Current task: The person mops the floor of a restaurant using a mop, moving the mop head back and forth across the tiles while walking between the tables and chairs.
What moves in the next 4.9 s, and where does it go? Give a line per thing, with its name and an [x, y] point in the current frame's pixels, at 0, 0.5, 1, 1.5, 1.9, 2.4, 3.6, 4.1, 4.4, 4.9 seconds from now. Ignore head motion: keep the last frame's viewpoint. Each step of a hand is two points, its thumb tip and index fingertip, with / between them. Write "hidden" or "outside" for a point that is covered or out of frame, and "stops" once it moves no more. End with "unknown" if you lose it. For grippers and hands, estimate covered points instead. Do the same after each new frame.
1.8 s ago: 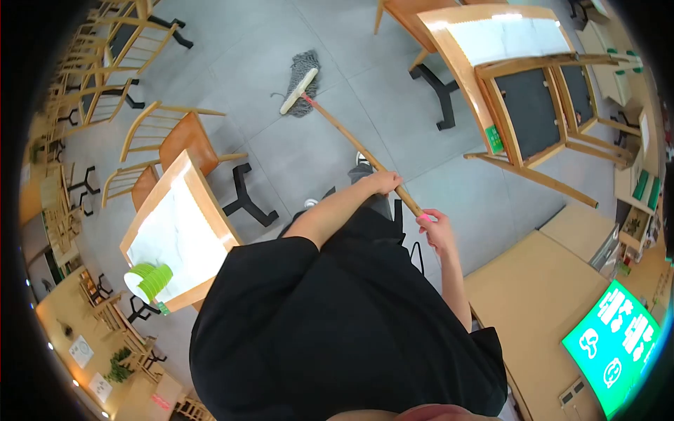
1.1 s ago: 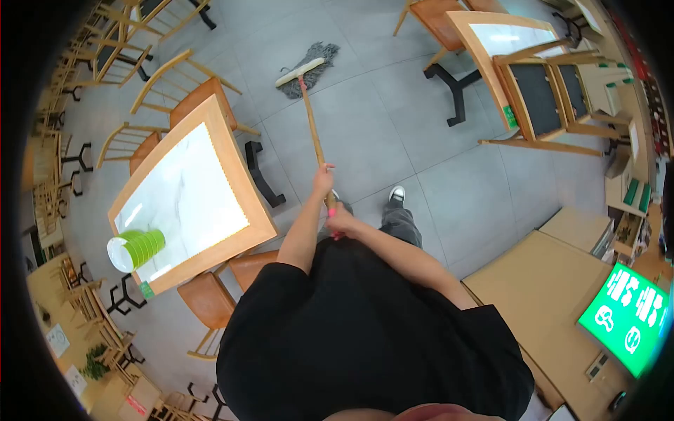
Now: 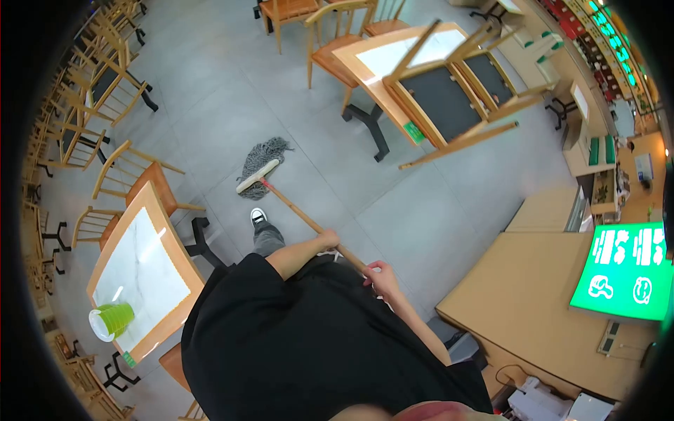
wooden-handled gray string mop: [298, 212] [187, 133] [237, 157] [279, 192] [223, 155] [198, 129] [185, 130] [256, 166] [329, 204] [293, 172]
left hand: [337, 239]/[337, 243] [213, 154]/[216, 149] [292, 189]/[293, 187] [332, 232]/[329, 239] [257, 179]/[259, 184] [235, 140]/[238, 146] [207, 142]/[212, 142] [287, 181]/[286, 182] [372, 235]/[368, 236] [318, 197]/[316, 199]
right hand: [366, 270]/[368, 271] [195, 168]/[202, 171] [300, 209]/[303, 210] [350, 262]/[356, 270] [251, 198]/[255, 207] [244, 176]/[247, 177] [201, 151]/[205, 152] [319, 223]/[325, 215] [434, 315]/[435, 298] [330, 243]/[346, 234]

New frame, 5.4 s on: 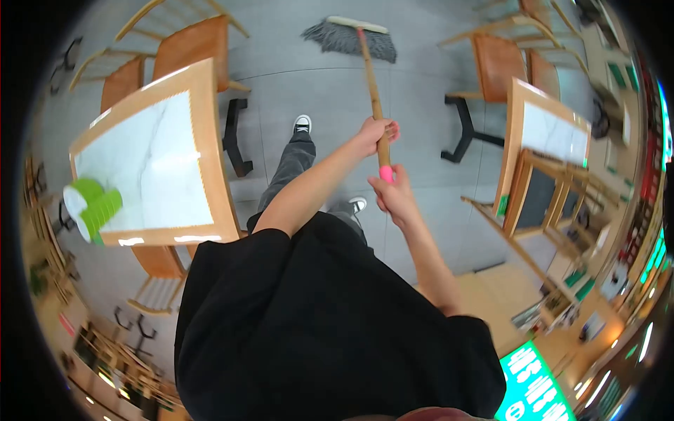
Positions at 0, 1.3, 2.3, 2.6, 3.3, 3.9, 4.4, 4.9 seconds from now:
wooden-handled gray string mop: [372, 82] [427, 244] [328, 84] [370, 143] [399, 192] [329, 67] [383, 177] [407, 223]
left hand: [391, 119]/[391, 121] [424, 257]/[421, 257] [351, 131]/[345, 128] [382, 151]/[381, 155] [399, 211]/[398, 211] [338, 87]/[338, 96] [400, 203]/[398, 204] [416, 258]/[414, 256]
right hand: [371, 177]/[384, 173] [430, 367]/[434, 361] [343, 160]/[345, 155] [400, 269]/[406, 263] [407, 316]/[411, 314] [318, 152]/[321, 149] [414, 307]/[417, 298] [419, 347]/[421, 340]

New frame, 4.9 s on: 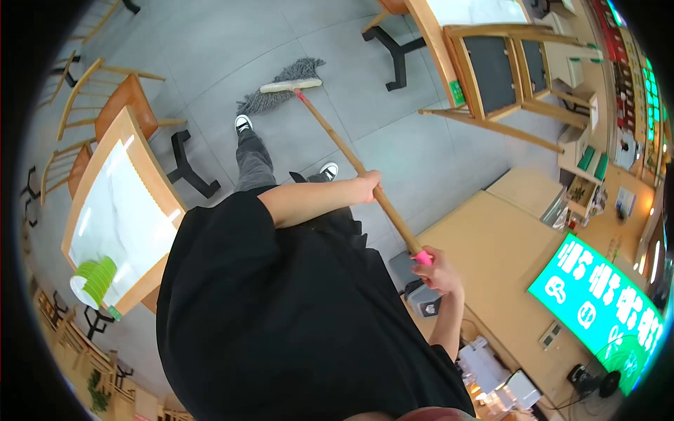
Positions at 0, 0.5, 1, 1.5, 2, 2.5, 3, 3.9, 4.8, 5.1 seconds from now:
wooden-handled gray string mop: [337, 139] [212, 59] [187, 87] [321, 142] [287, 76] [204, 76] [295, 134] [195, 47] [272, 129] [224, 79]
left hand: [379, 177]/[377, 176] [248, 71]/[249, 73] [230, 96]/[236, 102] [357, 185]/[358, 188] [321, 116]/[322, 118] [242, 91]/[246, 95] [330, 167]/[333, 168] [224, 66]/[227, 70] [314, 150]/[314, 148] [271, 90]/[270, 90]
right hand: [416, 269]/[416, 261] [241, 140]/[248, 130] [253, 158]/[260, 149] [393, 269]/[397, 259] [331, 197]/[336, 184] [260, 153]/[261, 138] [385, 242]/[383, 229] [236, 111]/[238, 104] [358, 213]/[363, 206] [286, 129]/[302, 124]

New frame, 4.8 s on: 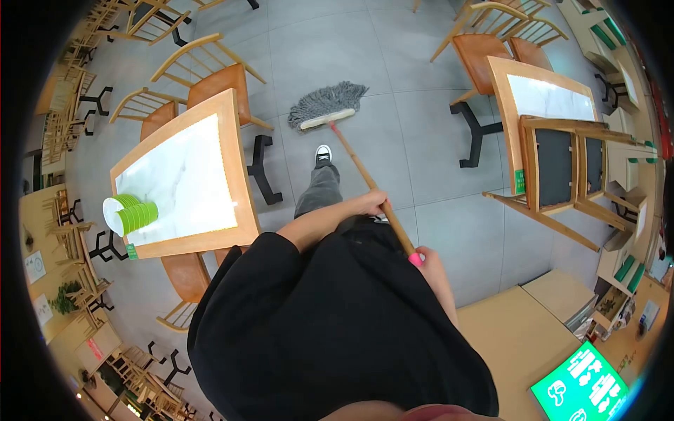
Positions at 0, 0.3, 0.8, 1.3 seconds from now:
wooden-handled gray string mop: [359, 165] [331, 106] [299, 74] [368, 153]
left hand: [386, 197]/[386, 196] [365, 132]/[364, 132] [323, 98]/[324, 101] [398, 184]/[398, 187]
right hand: [410, 259]/[415, 255] [375, 169]/[388, 170] [324, 121]/[332, 126] [437, 242]/[441, 232]

